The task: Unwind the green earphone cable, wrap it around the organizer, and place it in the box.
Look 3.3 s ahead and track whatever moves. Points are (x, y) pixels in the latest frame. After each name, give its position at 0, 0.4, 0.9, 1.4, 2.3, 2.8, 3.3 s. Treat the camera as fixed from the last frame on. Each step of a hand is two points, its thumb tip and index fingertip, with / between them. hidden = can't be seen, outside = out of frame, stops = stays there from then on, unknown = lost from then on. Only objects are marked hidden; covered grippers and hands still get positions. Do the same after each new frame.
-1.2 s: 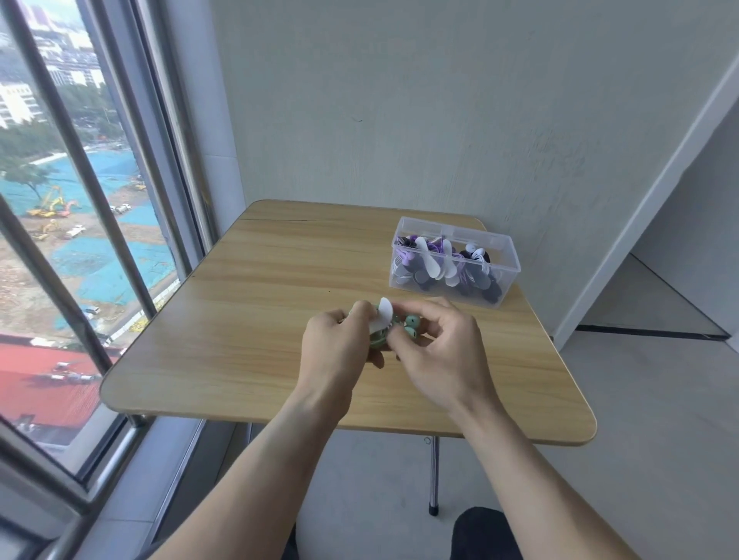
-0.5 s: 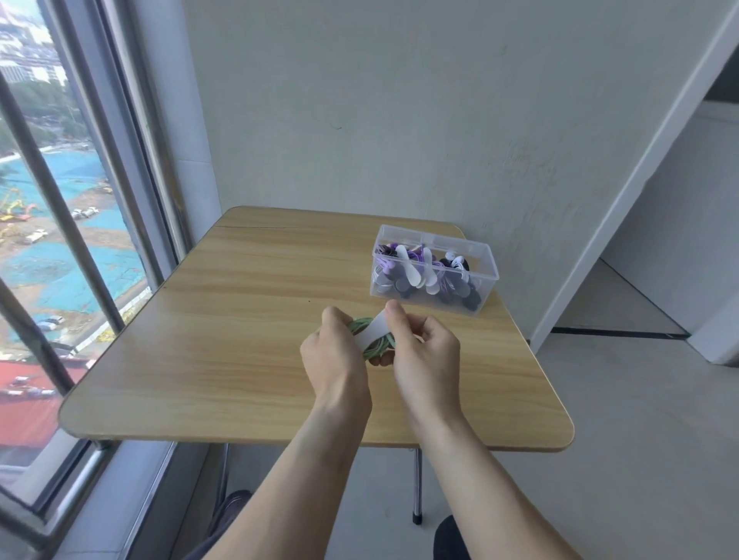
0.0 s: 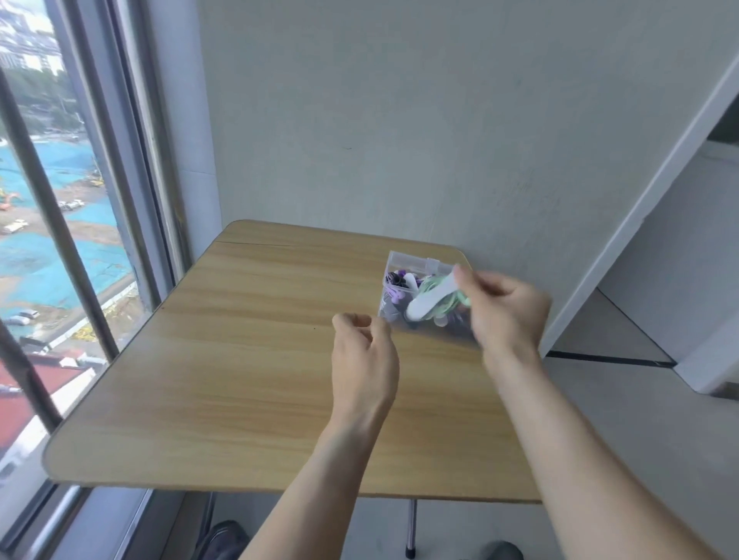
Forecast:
green earphones on white organizer: (439, 297) (450, 298) (440, 297) (431, 336) (426, 340) (431, 340) (415, 314)
clear plastic box with hinged lid: (427, 300) (427, 300) (427, 300) (421, 341) (418, 342) (417, 335) (410, 317)
left hand: (376, 318)/(374, 321) (395, 334)/(387, 299) (417, 336)/(406, 276) (367, 292)/(376, 310) (375, 295)/(377, 282) (414, 317)/(374, 278) (403, 289)/(379, 255)
right hand: (456, 267)/(460, 274) (435, 277)/(448, 276) (491, 275)/(492, 269) (487, 325)/(471, 300) (530, 304)/(490, 319) (466, 322)/(439, 313) (438, 328)/(426, 302)

